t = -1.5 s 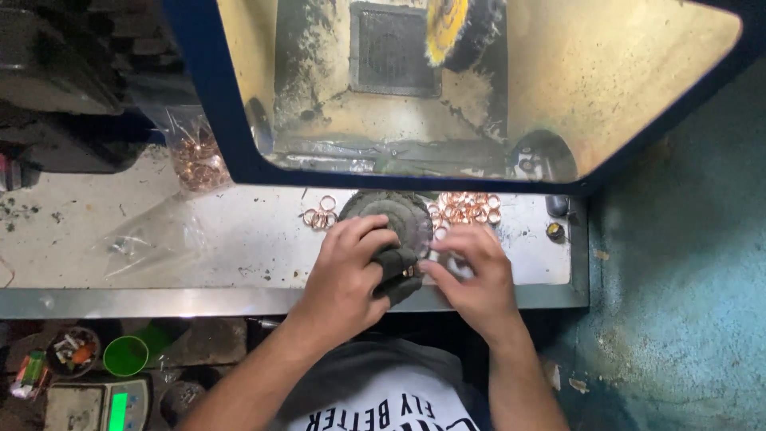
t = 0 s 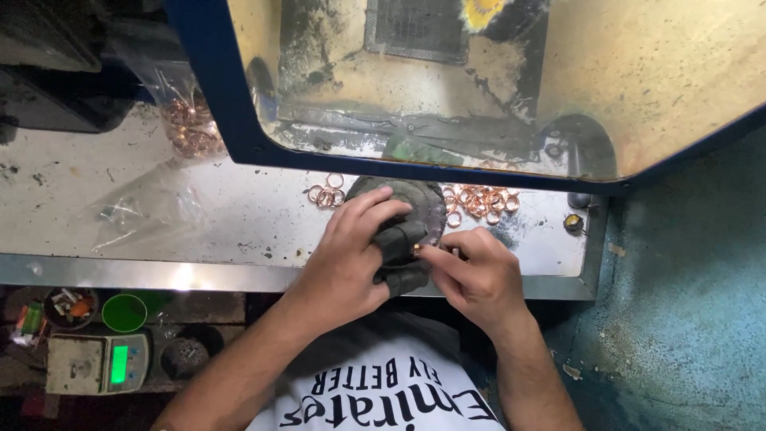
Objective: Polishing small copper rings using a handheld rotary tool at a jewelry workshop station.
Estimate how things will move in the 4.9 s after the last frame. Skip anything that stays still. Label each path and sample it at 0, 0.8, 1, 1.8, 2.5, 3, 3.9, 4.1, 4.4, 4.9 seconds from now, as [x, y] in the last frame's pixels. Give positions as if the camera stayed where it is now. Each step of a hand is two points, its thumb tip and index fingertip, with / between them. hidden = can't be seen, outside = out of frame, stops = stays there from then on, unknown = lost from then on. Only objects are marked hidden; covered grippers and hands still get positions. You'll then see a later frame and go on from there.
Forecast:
small copper ring: [416, 249] [414, 259] [415, 260] [415, 260] [415, 261] [415, 261] [414, 258] [416, 258] [419, 257] [396, 281]
small gray handheld tool with white tip: [455, 254] [445, 256] [445, 256] [445, 258] [443, 257] [443, 257] [443, 254] [466, 347] hidden hidden
left hand: [399, 269]/[396, 252] [379, 265]/[387, 262] [381, 262]/[390, 257] [381, 264]/[387, 258] [386, 262]/[388, 259] [386, 262]/[389, 260] [379, 265]/[386, 261] [390, 268]/[390, 261] [386, 274]/[385, 265] [402, 304]/[387, 252]
right hand: [435, 254]/[421, 250] [450, 256]/[419, 265] [451, 257]/[421, 263] [452, 255]/[417, 265] [453, 256]/[420, 262] [457, 256]/[419, 263] [455, 254]/[418, 259] [445, 316]/[428, 322] [335, 308]/[323, 303] [310, 293]/[317, 269]

